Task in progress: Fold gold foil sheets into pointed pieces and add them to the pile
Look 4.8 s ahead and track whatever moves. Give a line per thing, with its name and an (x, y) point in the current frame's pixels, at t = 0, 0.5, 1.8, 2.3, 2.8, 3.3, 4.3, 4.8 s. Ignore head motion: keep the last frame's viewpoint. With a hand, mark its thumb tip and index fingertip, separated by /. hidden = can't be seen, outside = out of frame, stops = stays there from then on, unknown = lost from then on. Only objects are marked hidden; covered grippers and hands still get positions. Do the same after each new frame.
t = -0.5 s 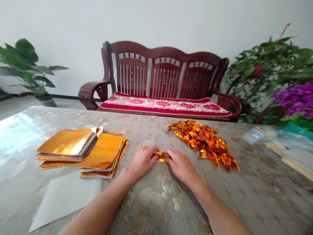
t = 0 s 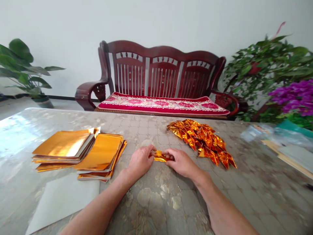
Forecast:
folded gold foil piece: (160, 156) (159, 156) (157, 152) (156, 151) (155, 149) (157, 151) (158, 155) (157, 150)
left hand: (151, 155)/(155, 152) (153, 154)/(157, 154) (150, 159)/(151, 160) (148, 157)/(150, 158) (148, 153)/(151, 150) (153, 150)/(152, 152) (157, 153)/(155, 155) (151, 146)/(149, 149)
right hand: (168, 162)/(162, 156) (167, 157)/(163, 155) (164, 154)/(164, 154) (161, 156)/(163, 155) (163, 152)/(163, 155) (160, 153)/(161, 149) (159, 152)/(157, 153) (164, 150)/(166, 144)

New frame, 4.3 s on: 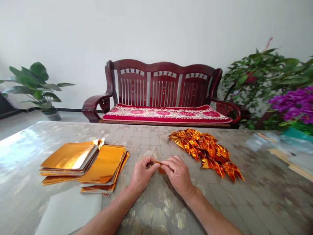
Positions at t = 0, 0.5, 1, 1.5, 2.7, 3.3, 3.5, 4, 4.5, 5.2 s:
folded gold foil piece: (160, 166) (159, 162) (159, 162) (159, 167) (159, 161) (157, 163) (159, 163) hidden hidden (159, 173)
left hand: (159, 164)/(157, 166) (153, 157)/(151, 160) (152, 158)/(150, 154) (159, 167)/(162, 164) (156, 164)/(161, 160) (158, 163)/(159, 165) (159, 163)/(160, 165) (159, 165)/(162, 161) (159, 167)/(161, 164) (159, 164)/(158, 168)
right hand: (161, 163)/(160, 165) (166, 162)/(168, 155) (167, 162)/(165, 157) (163, 165)/(162, 159) (163, 163)/(161, 159) (165, 160)/(163, 162) (165, 161)/(164, 163) stops

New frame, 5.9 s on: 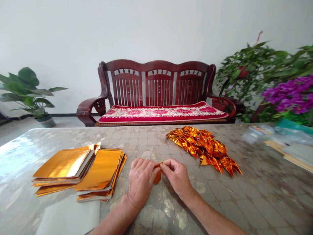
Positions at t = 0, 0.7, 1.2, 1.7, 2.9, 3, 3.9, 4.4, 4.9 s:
folded gold foil piece: (157, 174) (157, 173) (159, 172) hidden (151, 170) (151, 170) (156, 182) stops
left hand: (159, 167)/(158, 167) (155, 165)/(156, 167) (158, 172)/(162, 157) (155, 169)/(161, 159) (156, 166)/(159, 167) (156, 166)/(159, 168) (155, 164)/(158, 167) (156, 161)/(159, 165) (158, 163)/(160, 163)
right hand: (161, 163)/(163, 170) (160, 163)/(160, 166) (161, 160)/(161, 166) (161, 161)/(161, 166) (162, 164)/(162, 166) (163, 164)/(162, 166) (162, 165)/(158, 165) (162, 167)/(156, 163) (167, 167)/(157, 162)

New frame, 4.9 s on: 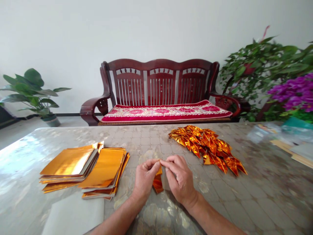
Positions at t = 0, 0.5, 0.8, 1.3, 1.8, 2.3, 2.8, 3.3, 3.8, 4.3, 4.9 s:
folded gold foil piece: (159, 181) (159, 182) (158, 181) (159, 177) (157, 167) (158, 168) (159, 169) (159, 172) stops
left hand: (161, 162)/(163, 162) (160, 163)/(162, 164) (158, 163)/(161, 165) (159, 165)/(158, 167) (157, 165)/(159, 168) (161, 167)/(161, 160) (161, 164)/(161, 169) (159, 162)/(159, 170) (158, 162)/(157, 175) (158, 164)/(159, 175) (160, 165)/(158, 178)
right hand: (170, 167)/(159, 161) (164, 166)/(162, 163) (163, 164)/(164, 167) (166, 165)/(165, 167) (162, 165)/(161, 166) (166, 162)/(162, 163) (164, 164)/(161, 165) (162, 163)/(161, 163) (164, 167)/(163, 156) stops

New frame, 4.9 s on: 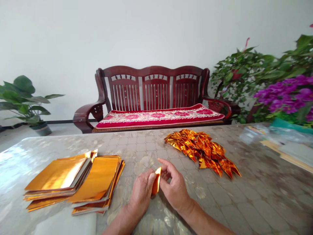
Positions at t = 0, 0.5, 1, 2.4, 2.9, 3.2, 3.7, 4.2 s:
left hand: (155, 172)/(154, 186) (153, 172)/(155, 185) (155, 172)/(155, 180) (154, 170)/(156, 175) (154, 172)/(157, 176) (154, 171)/(156, 174) (156, 173)/(158, 179) (155, 173)/(156, 178)
right hand: (158, 175)/(158, 161) (162, 171)/(159, 161) (161, 170)/(158, 168) (160, 170)/(158, 174) (161, 173)/(158, 176) (161, 174)/(155, 176) (162, 178)/(159, 181) (158, 171)/(159, 174)

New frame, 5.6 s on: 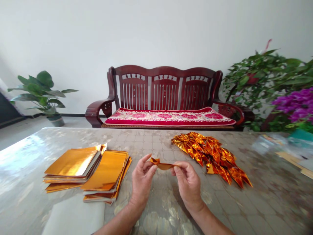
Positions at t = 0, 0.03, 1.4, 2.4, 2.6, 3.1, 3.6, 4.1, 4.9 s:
left hand: (156, 164)/(151, 155) (156, 164)/(151, 155) (158, 164)/(153, 160) (156, 162)/(152, 160) (158, 164)/(154, 162) (162, 167)/(156, 167) (165, 170)/(160, 165) (161, 167)/(157, 165) (159, 165)/(157, 162)
right hand: (176, 166)/(176, 166) (176, 165)/(176, 166) (178, 162)/(178, 162) (175, 163)/(176, 164) (175, 163)/(175, 164) (178, 162)/(176, 163) (179, 161)/(179, 164) (175, 165)/(175, 166) (169, 178)/(168, 178)

